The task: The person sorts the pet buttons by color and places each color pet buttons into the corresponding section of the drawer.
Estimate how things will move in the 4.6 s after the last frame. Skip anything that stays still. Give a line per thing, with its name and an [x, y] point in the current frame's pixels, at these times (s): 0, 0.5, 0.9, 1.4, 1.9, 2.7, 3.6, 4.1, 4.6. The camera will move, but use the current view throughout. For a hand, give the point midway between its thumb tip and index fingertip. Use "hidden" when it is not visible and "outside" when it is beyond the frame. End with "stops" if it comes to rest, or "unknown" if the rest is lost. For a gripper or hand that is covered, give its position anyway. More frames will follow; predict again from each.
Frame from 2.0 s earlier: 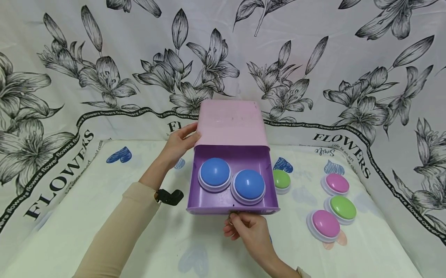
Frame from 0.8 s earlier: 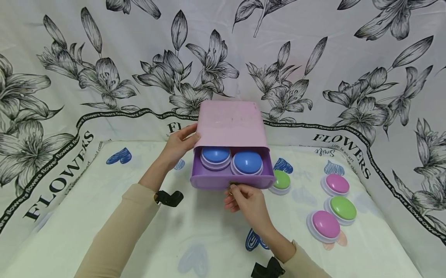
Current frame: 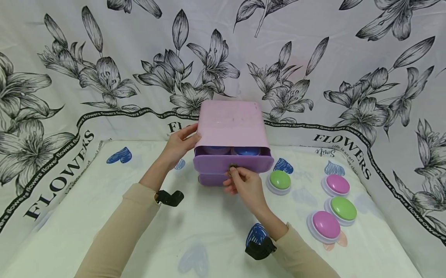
right hand: [223, 173] [223, 166] [222, 162] [221, 160] [222, 162] [228, 176] [219, 174] stops

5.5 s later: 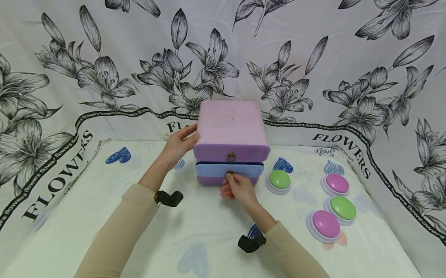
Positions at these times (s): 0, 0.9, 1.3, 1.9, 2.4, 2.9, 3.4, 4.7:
blue plastic drawer: [229, 170] [228, 176] [229, 179] [229, 182] [229, 185] [229, 190] [230, 192] [230, 195]
right hand: [220, 180] [218, 192] [219, 200] [219, 207] [220, 212] [220, 224] [220, 231] [221, 240]

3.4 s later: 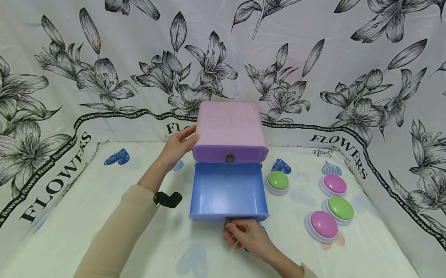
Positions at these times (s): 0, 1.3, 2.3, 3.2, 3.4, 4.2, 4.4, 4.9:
right hand: [219, 232] [220, 240] [220, 241] [245, 242] [253, 241] [310, 216] [315, 217] [319, 221]

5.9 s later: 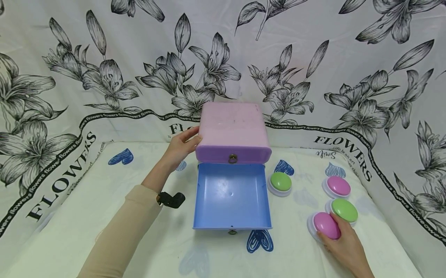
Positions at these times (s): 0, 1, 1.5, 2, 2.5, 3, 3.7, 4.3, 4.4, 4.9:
pink pet button: [325, 226] [311, 209] [300, 197] [280, 189] [253, 189] [230, 189] [215, 191] stops
right hand: [321, 224] [306, 207] [294, 197] [274, 189] [246, 189] [222, 189] [206, 191] stops

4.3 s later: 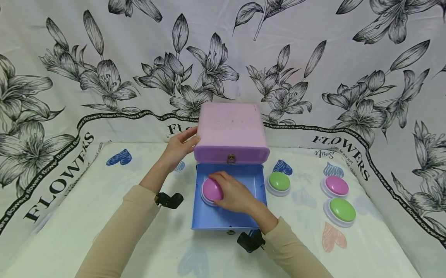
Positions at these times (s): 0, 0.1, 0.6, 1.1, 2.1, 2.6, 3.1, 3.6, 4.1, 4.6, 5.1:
pink pet button: [336, 187] [336, 187] [336, 187] [336, 187] [336, 187] [336, 187] [336, 187] [336, 187] [335, 186] [335, 185] [330, 178]
right hand: [205, 190] [205, 191] [205, 192] [207, 187] [277, 169] [307, 165] [325, 166] [336, 178] [333, 185] [334, 186] [327, 176]

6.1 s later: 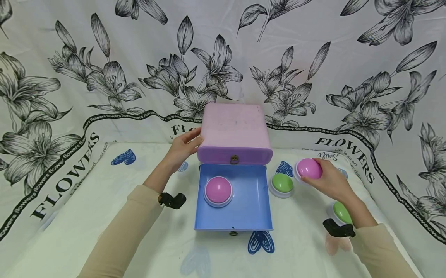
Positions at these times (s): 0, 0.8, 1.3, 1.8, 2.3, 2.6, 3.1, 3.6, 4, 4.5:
pink pet button: [308, 171] [281, 180] [261, 190] [249, 200] [247, 203] stops
right hand: [304, 168] [276, 180] [255, 191] [242, 201] [241, 204] [240, 203] [240, 203] [239, 204] [238, 204] [234, 202]

